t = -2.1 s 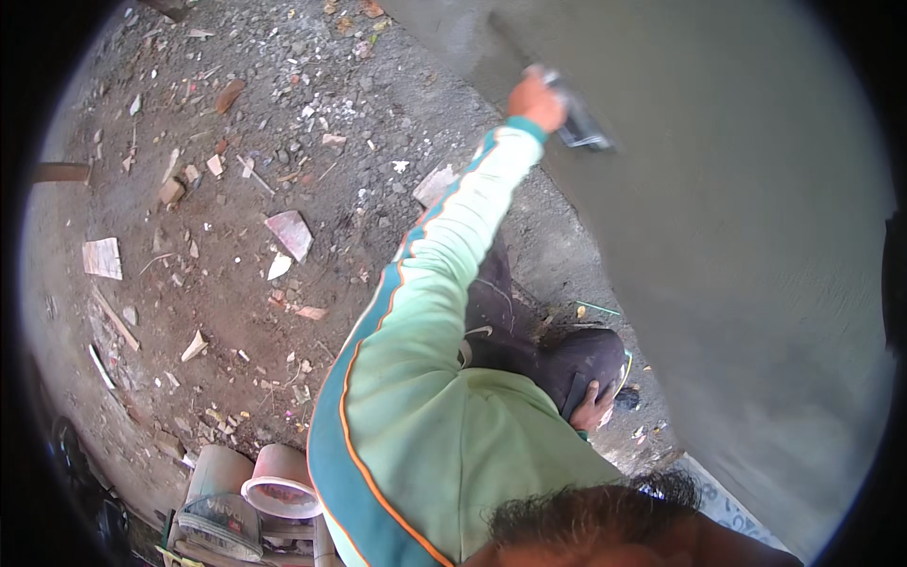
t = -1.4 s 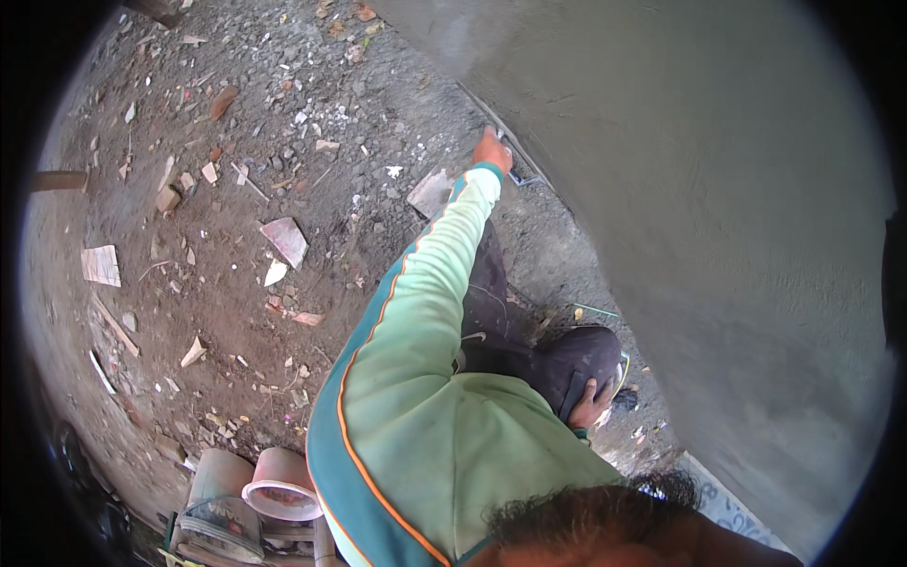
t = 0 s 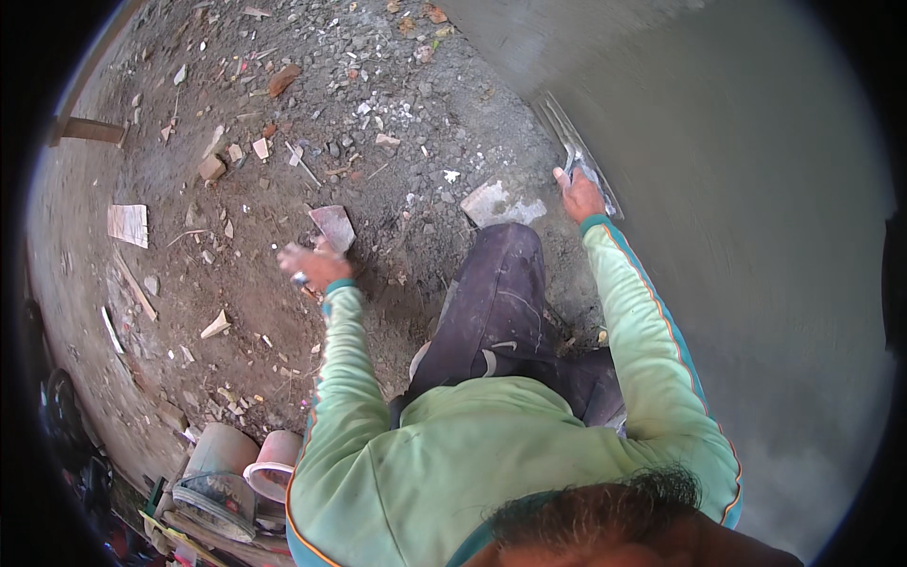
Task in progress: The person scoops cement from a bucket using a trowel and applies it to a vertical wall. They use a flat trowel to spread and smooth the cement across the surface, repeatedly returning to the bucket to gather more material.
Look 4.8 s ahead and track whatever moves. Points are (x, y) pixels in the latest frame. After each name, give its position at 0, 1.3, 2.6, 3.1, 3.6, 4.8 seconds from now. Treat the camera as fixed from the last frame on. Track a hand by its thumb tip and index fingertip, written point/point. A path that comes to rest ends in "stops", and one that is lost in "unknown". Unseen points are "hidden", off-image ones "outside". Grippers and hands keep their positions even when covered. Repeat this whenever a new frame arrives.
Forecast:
flat rectangular steel trowel: (582, 156) (585, 152) (699, 164) (670, 169) hidden (596, 152)
left hand: (318, 239)/(285, 247) (298, 253)/(269, 277) (300, 241)/(272, 263) unknown
right hand: (559, 173)/(574, 176) (563, 172)/(582, 177) (676, 188)/(690, 188) (650, 184)/(669, 186) unknown

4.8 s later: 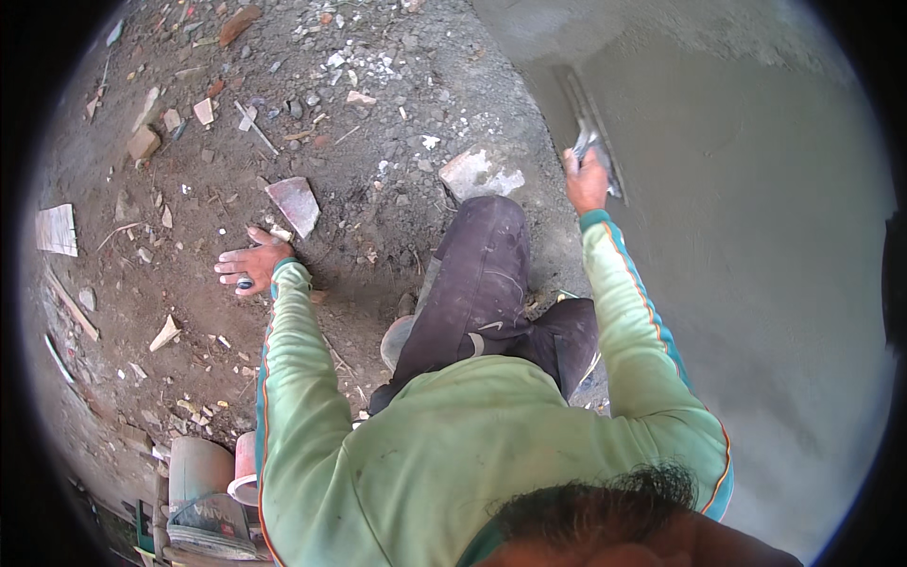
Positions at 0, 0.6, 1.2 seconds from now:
flat rectangular steel trowel: (588, 133) (626, 111) (882, 298)
right hand: (568, 150)/(581, 152) (603, 126)/(618, 139) unknown

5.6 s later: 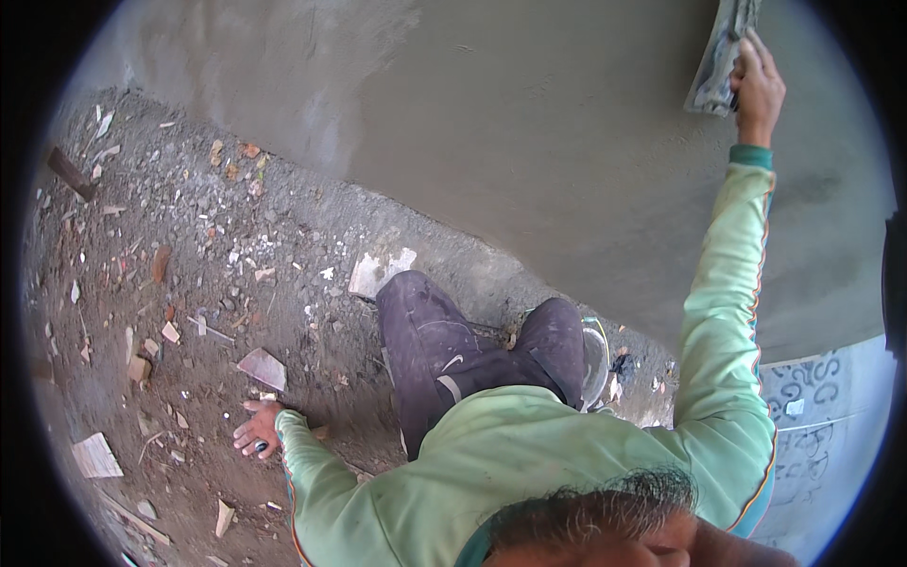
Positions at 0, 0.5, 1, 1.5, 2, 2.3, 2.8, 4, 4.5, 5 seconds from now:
flat rectangular steel trowel: (724, 51) (483, 181) (655, 85) (422, 181) (518, 241) (594, 264) (504, 204) (522, 77) (636, 153) (815, 150)
right hand: (745, 43)/(746, 28) (480, 193)/(468, 174) (651, 111)/(664, 88) (419, 202)/(416, 173) (519, 262)/(507, 239) (587, 281)/(579, 259) (497, 229)/(491, 201) (511, 97)/(510, 68) (642, 168)/(647, 148) (840, 105)/(841, 94)

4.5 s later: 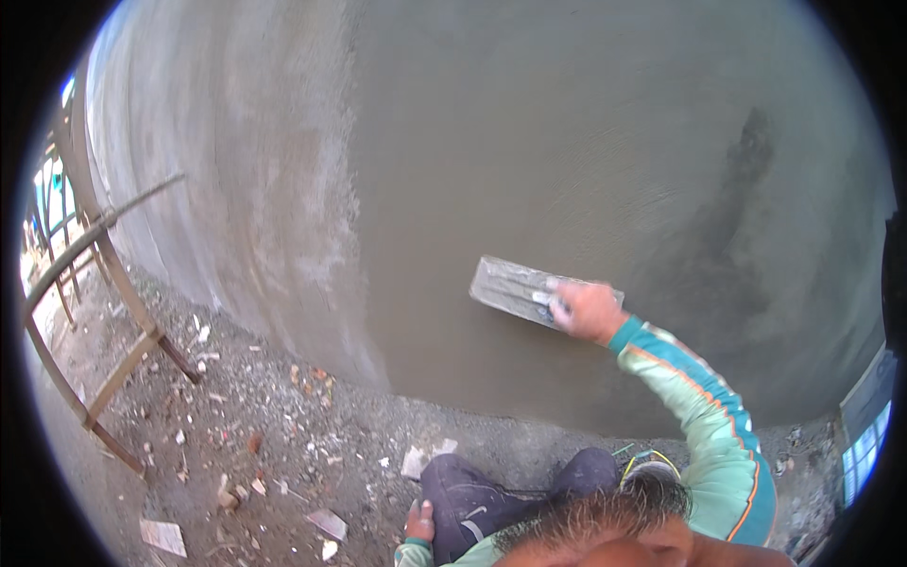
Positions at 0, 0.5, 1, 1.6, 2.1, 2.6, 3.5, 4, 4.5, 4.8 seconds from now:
flat rectangular steel trowel: (544, 298) (686, 127) (511, 362) (503, 274) (541, 308) (554, 347) (573, 411) (520, 414) (600, 481) (556, 474)
grey cement bucket with yellow handle: (652, 476) (652, 476) (652, 476) (652, 476) (652, 476) (652, 476) (652, 476) (652, 476) (634, 509) (607, 489)
left hand: (430, 499)/(418, 498) (470, 465)/(450, 455) (475, 473)/(457, 461) (472, 470)/(455, 460) (474, 468)/(458, 458) (473, 469)/(457, 459) (546, 438)/(563, 442) (509, 415)/(518, 422) (596, 479)/(590, 484) (545, 468)/(545, 472)
right hand: (555, 306)/(554, 286) (646, 53)/(640, 40) (507, 375)/(498, 362) (510, 292)/(495, 272) (547, 316)/(530, 300) unknown

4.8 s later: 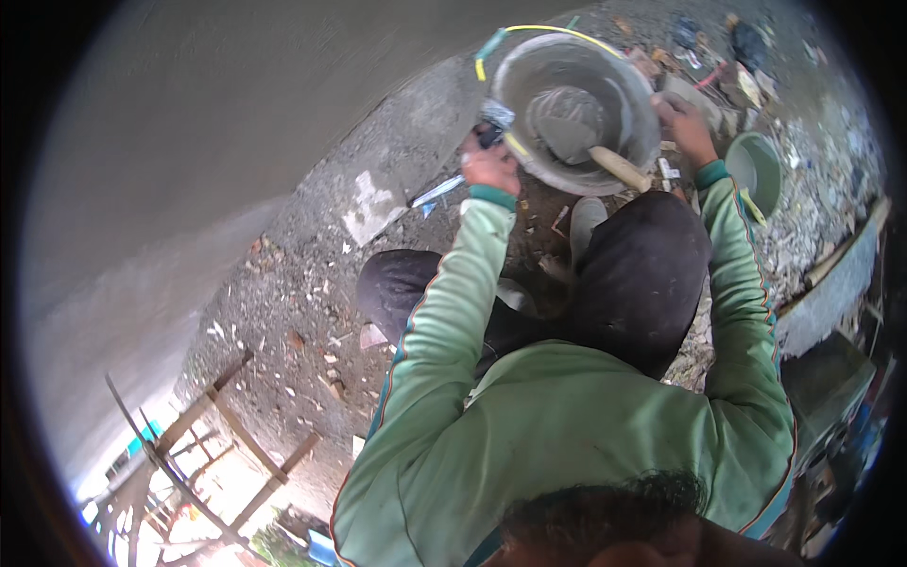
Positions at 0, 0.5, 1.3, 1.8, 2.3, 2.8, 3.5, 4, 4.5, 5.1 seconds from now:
flat rectangular steel trowel: (489, 123) (274, 251) (268, 249) (273, 229) (268, 228) (269, 249) (277, 296) (268, 277) (263, 283) (268, 273)
grey cement bucket with yellow handle: (574, 113) (350, 210) (318, 286) stops
small wooden-handled scoop trowel: (588, 146) (588, 146) hidden hidden (381, 141) (433, 165) (397, 242) (336, 229) (350, 209) (374, 197)
left hand: (463, 132)/(478, 126) (284, 259)/(295, 250) (271, 226)/(283, 219) (314, 191)/(314, 207) (309, 178)/(303, 190) (305, 217)/(309, 218) (307, 287)/(299, 291) (283, 274)/(281, 278) (265, 268)/(267, 266) (267, 259)/(272, 253)
right hand: (653, 103)/(651, 102) (404, 191)/(408, 178) (324, 134)/(328, 123) (371, 123)/(377, 115) (402, 145)/(407, 139) (423, 186)/(427, 180) (394, 263)/(408, 260) (351, 259)/(353, 255) (372, 232)/(364, 223) (380, 211)/(369, 200)

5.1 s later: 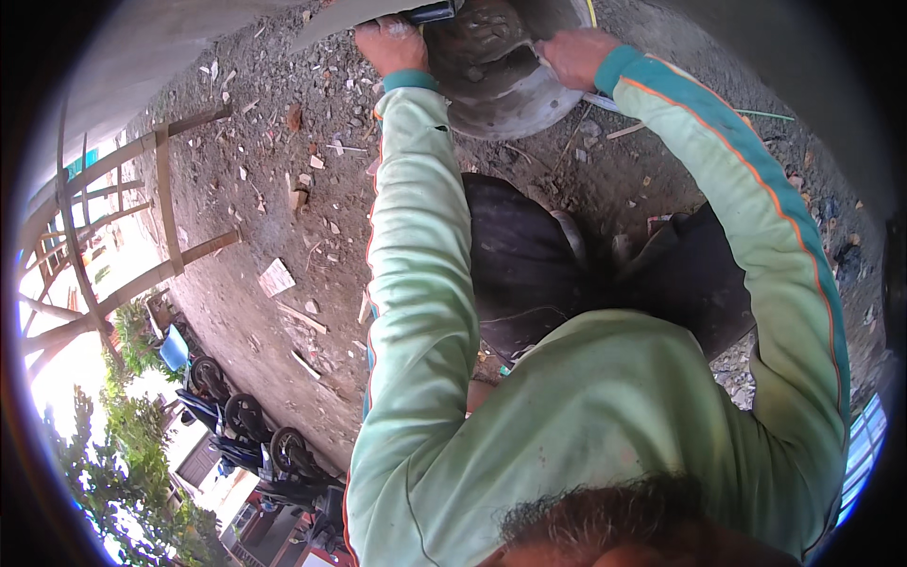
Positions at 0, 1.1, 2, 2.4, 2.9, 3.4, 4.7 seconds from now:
flat rectangular steel trowel: (366, 14) (348, 12) (350, 37) (308, 159) (304, 194) (349, 181) (337, 104)
small wooden-handled scoop trowel: (527, 45) (536, 25) (507, 99) (447, 101) (294, 108) (300, 158) hidden
left hand: outside (408, 14)/(407, 19) (394, 61)/(384, 61) (334, 189)/(323, 192) (290, 204)/(291, 184) (371, 162)/(349, 147) (368, 107)/(338, 90)
right hand: (549, 62)/(540, 44) (573, 70)/(566, 53) (520, 111)/(510, 117) (487, 127)/(470, 127) (387, 110)/(375, 103) (410, 124)/(399, 102) (442, 128)/(454, 134)

